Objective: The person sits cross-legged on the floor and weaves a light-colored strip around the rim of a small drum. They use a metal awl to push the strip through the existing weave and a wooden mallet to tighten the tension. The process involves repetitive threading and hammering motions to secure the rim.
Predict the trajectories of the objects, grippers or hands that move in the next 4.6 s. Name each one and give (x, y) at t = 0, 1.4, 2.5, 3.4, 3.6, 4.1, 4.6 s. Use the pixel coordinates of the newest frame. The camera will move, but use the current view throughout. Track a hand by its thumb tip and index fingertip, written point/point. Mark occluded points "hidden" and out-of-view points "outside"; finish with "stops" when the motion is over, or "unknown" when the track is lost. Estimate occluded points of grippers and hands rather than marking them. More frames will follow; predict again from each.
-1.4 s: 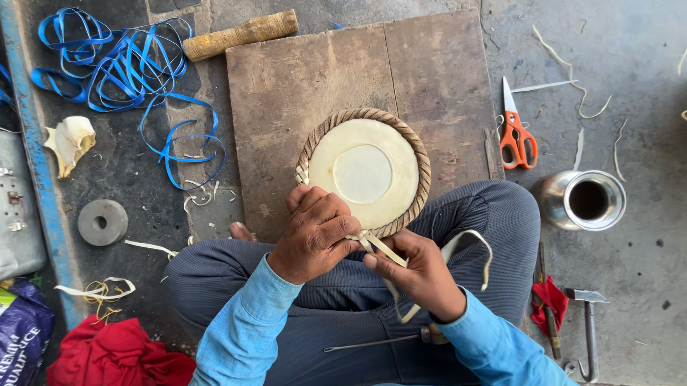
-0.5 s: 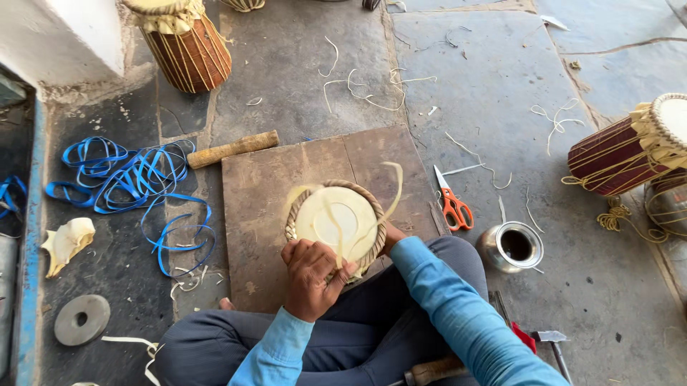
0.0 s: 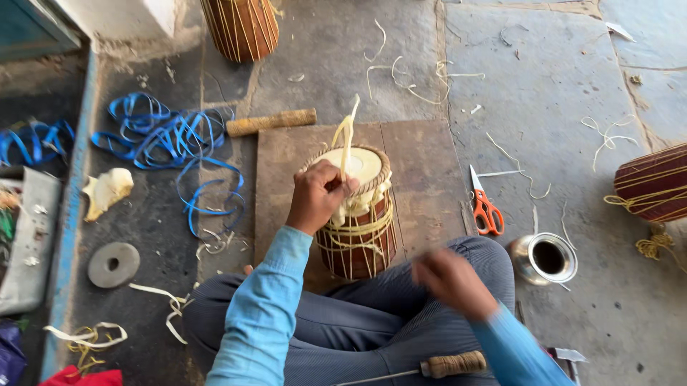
small laced drum with cream head: (354, 212) (359, 199) stops
metal awl with wooden handle: (427, 369) (427, 244) (425, 241) (419, 229) (419, 231) (419, 230) (418, 222)
cream rawhide weaving strip: (347, 134) (386, 100) stops
left hand: (358, 182)/(342, 183) (362, 181)/(356, 165) (381, 190)/(354, 168) (378, 184)/(345, 168) stops
right hand: (423, 273)/(424, 274) (438, 273)/(439, 242) (441, 278)/(437, 244) (432, 262)/(433, 228) (433, 262)/(433, 229) (431, 261)/(430, 228) (431, 251)/(426, 217)

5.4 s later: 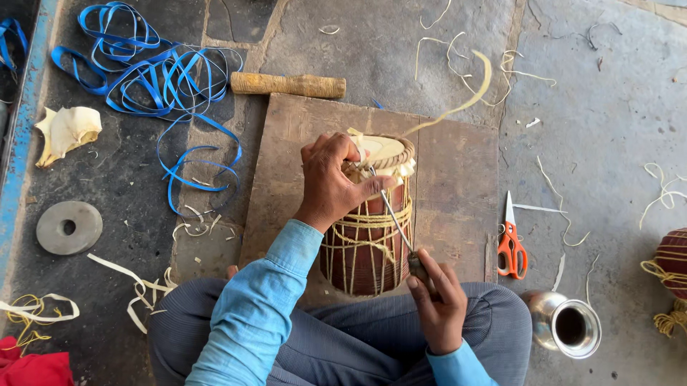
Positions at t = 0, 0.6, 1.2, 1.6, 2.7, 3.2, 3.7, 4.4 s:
small laced drum with cream head: (368, 212) (371, 214) (369, 228) (364, 238) (375, 246) (373, 236) (378, 237) (372, 233)
metal awl with wooden handle: (410, 252) (392, 262) (392, 286) stops
cream rawhide weaving strip: (462, 107) (462, 107) (377, 184) (373, 185) (382, 166) (360, 166) (333, 206) (342, 221)
left hand: (394, 184)/(356, 164) (395, 182)/(360, 174) (388, 219)/(378, 214) (381, 221)/(378, 215) (389, 212)/(379, 201) (380, 204)/(388, 200) (399, 239)/(398, 219) (399, 243)/(390, 233)
right hand: (411, 281)/(425, 253) (404, 302)/(383, 262) (424, 276)/(418, 244) (461, 203)/(415, 231) (422, 219)/(414, 211) (418, 288)/(413, 276) (402, 244)/(398, 221) (398, 249)/(431, 200)

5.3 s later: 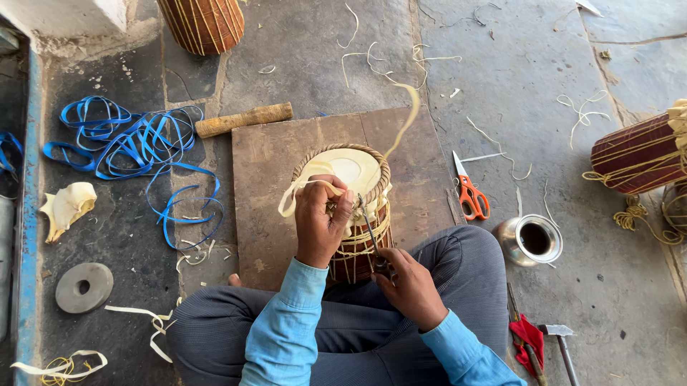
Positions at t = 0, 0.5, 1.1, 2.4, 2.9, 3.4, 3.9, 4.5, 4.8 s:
metal awl with wooden handle: (379, 257) (374, 257) (380, 278) outside stops
cream rawhide weaving strip: (295, 193) (288, 194) (315, 225) (308, 226) (292, 218) (354, 240) (372, 246) (358, 238) (387, 298)
left hand: (351, 191)/(339, 201) (355, 193)/(341, 201) (370, 203)/(352, 198) (359, 216)/(352, 207) (356, 216)/(348, 208) (352, 213)/(341, 209) (347, 223)/(336, 193) (343, 222)/(346, 184) (346, 228)/(350, 192)
right hand: (373, 276)/(378, 248) (369, 278)/(375, 252) (371, 296)/(369, 279) (443, 302)/(428, 281) (413, 171)/(396, 165) (377, 299)/(384, 298) (365, 238)/(378, 232) (363, 245)/(374, 245) (404, 343)/(409, 338)

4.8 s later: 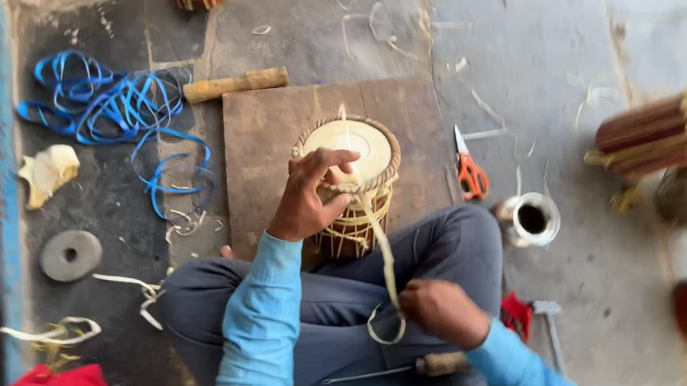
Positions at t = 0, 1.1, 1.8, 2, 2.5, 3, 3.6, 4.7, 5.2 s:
small laced drum with cream head: (348, 180) (346, 177) (352, 186) (369, 184) (357, 193) (360, 193) stops
metal awl with wooden handle: (419, 367) (419, 367) (433, 374) (507, 319) (438, 138) (384, 111) (320, 70) (416, 170) (507, 250)
cream rawhide weaving strip: (388, 268) (423, 211) (381, 284) stops
left hand: (347, 197)/(353, 160) (368, 189)/(359, 189) (373, 200)/(363, 204) (388, 222)/(379, 225) (374, 239)/(364, 241) (379, 240)/(370, 240) (379, 239)/(370, 239) (392, 255)/(379, 246) (386, 259)/(383, 236)
right hand: (400, 307)/(405, 303) (360, 228)/(366, 218) (477, 377)/(459, 353) (540, 328)/(512, 296) (582, 109)/(501, 126) (504, 94)/(449, 115) (385, 109)/(425, 41) (437, 178)/(416, 145) (588, 290)/(537, 258)

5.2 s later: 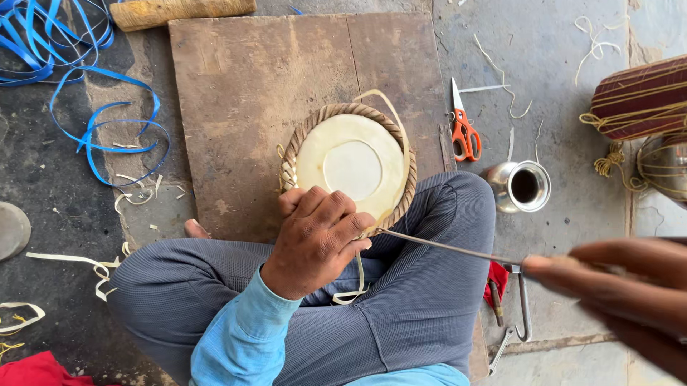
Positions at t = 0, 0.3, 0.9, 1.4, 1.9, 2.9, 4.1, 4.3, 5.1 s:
small laced drum with cream head: (350, 172) (348, 168) (333, 160) (314, 150) (306, 142) (343, 150) (348, 153) (348, 151) (332, 140)
metal awl with wooden handle: (515, 263) (508, 267) (475, 262) (454, 229) (388, 237) (373, 267) (373, 267) (373, 267) (362, 236)
cream rawhide weaving strip: (405, 145) (405, 145) (405, 145) (405, 145) (405, 145) (392, 269) (392, 238) (389, 231) (368, 239)
left hand: (370, 248)/(371, 226) (368, 243)/(372, 222) (364, 236)/(360, 214) (350, 195)/(342, 173) (335, 172)/(325, 146) (370, 211)/(390, 199) (368, 204)/(359, 203) (367, 203)/(360, 202) (368, 175)/(360, 171)
right hand: (584, 302)/(540, 266) (566, 306)/(522, 261) (509, 286)/(482, 250) (477, 269)/(468, 231) (423, 240)/(383, 232) (405, 250)/(389, 249) (405, 196)/(418, 164) (393, 202)/(399, 173) (349, 234)/(352, 222)

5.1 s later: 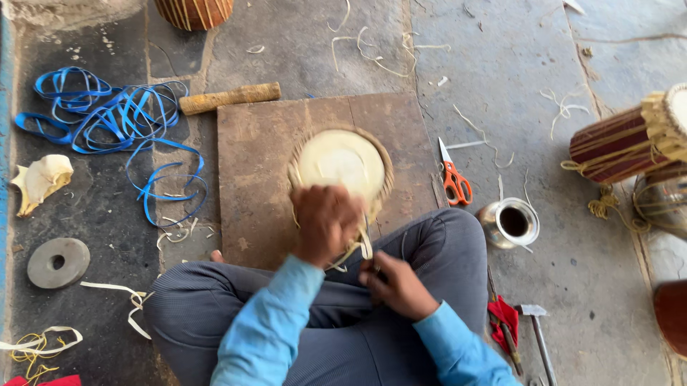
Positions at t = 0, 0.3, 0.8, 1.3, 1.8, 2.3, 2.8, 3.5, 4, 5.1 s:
small laced drum with cream head: (340, 184) (331, 171) (327, 167) (350, 195) (343, 188) (345, 179) (344, 187) (336, 189) (335, 187) (306, 182)
metal awl with wooden handle: (374, 268) (361, 216) (396, 360) (401, 370) (401, 370) (401, 370) (401, 370) (549, 214) (537, 216) hidden
cream rawhide weaving strip: (365, 241) (321, 102) (348, 175) (372, 242) (384, 239) (402, 243) (392, 248) (392, 248) (392, 248) hidden
left hand: (368, 208)/(362, 205) (341, 138)/(330, 136) (339, 147)/(330, 146) (365, 248)/(368, 218) (359, 244)/(359, 225) (363, 231)/(367, 219) (358, 245)/(361, 214) (340, 223)/(337, 213) (335, 212)/(336, 198) (335, 213)/(331, 201)
right hand: (363, 268)/(365, 259) (354, 239)/(345, 223) (421, 373)/(399, 360) (379, 246)/(378, 239) (385, 259)/(390, 241) (378, 245)/(378, 242) (436, 363)/(422, 326) (557, 212)/(574, 208) (580, 149)/(561, 143) (285, 129)/(299, 147)

